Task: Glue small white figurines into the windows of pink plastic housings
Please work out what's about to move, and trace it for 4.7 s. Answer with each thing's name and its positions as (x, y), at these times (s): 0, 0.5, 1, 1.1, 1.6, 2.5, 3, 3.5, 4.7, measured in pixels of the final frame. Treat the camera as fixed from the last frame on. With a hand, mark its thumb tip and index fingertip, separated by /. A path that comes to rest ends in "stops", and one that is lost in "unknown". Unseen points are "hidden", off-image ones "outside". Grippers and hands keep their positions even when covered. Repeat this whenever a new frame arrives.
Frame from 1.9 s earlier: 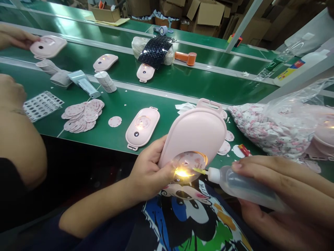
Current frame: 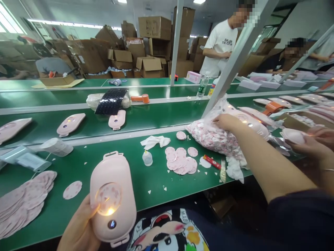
pink plastic housing: (113, 199) (115, 198) (117, 197) (117, 198) (114, 198) (141, 201) (141, 197) (142, 199) (147, 193)

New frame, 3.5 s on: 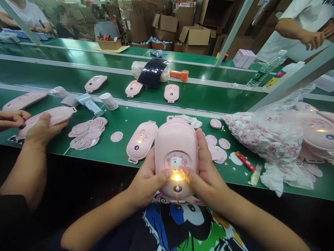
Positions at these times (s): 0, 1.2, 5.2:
pink plastic housing: (176, 160) (181, 157) (171, 94)
pink plastic housing: (172, 93) (172, 93) (147, 137)
left hand: (171, 168)/(169, 143) (173, 164)/(173, 145) (143, 139)/(142, 129)
right hand: (184, 168)/(201, 131) (186, 170)/(206, 135) (244, 126)/(239, 128)

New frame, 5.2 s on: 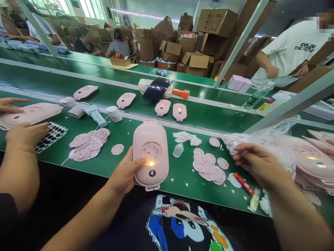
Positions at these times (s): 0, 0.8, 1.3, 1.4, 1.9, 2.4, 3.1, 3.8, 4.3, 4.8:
pink plastic housing: (151, 154) (156, 160) (166, 160) (167, 160) (169, 162) (170, 163) (170, 165) (171, 164) (170, 162) (170, 161)
clear glue bottle with yellow nozzle: (178, 149) (189, 184) (193, 194) (192, 194) (192, 194) (193, 194) (194, 193) (199, 194) stops
left hand: (148, 156)/(147, 146) (154, 172)/(152, 151) (162, 177)/(161, 155) (161, 179)/(160, 157) (160, 184)/(161, 158) (160, 186)/(162, 159) (160, 186)/(163, 159) (161, 188)/(164, 160) (163, 183)/(165, 159) (164, 180)/(166, 159)
right hand: (242, 150)/(238, 151) (189, 192)/(195, 190) (202, 207)/(205, 206) (201, 206)/(205, 206) (201, 207)/(206, 207) (198, 203)/(205, 206) (199, 201)/(207, 204) (210, 202)/(209, 202) (204, 202)/(211, 202) (206, 201)/(210, 203)

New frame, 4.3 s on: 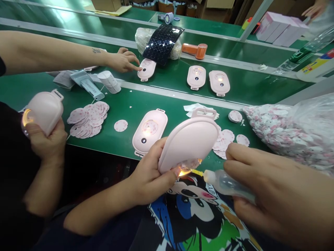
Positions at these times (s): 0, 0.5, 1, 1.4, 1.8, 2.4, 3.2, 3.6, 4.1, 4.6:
pink plastic housing: (189, 145) (188, 143) (165, 139) (152, 137) (159, 137) (165, 140) (173, 144) (181, 148) (190, 152) (191, 152)
clear glue bottle with yellow nozzle: (227, 184) (227, 184) (192, 126) (196, 125) (196, 125) (196, 125) (196, 125) hidden hidden hidden
small white cat figurine: hidden hidden hidden hidden (227, 135) (229, 142) (217, 156) (188, 150) (192, 156) (191, 160)
right hand: (230, 189)/(242, 192) (233, 190)/(241, 193) (192, 130)/(190, 125) (215, 133)/(213, 124) (229, 139)/(222, 124) (227, 151)/(228, 136) (213, 162)/(222, 158) (197, 164)/(192, 155) (200, 161)/(195, 152) (201, 164)/(191, 158)

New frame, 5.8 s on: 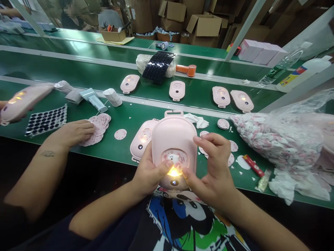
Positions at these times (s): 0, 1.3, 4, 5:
pink plastic housing: (174, 151) (174, 146) (178, 91) (178, 91)
pink plastic housing: (221, 96) (221, 96) (237, 97) (192, 133)
pink plastic housing: (177, 90) (177, 90) (196, 94) (54, 85)
left hand: (172, 160)/(167, 140) (177, 162)/(170, 139) (195, 91)/(192, 92) (66, 107)/(44, 93)
right hand: (188, 165)/(193, 140) (187, 163)/(194, 131) (237, 95)/(238, 97) unknown

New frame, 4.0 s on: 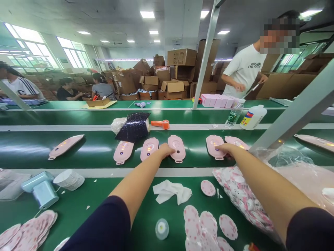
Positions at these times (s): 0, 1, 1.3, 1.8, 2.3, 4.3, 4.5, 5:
pink plastic housing: (216, 146) (170, 245) outside outside outside outside stops
pink plastic housing: (176, 149) outside outside outside hidden outside outside outside

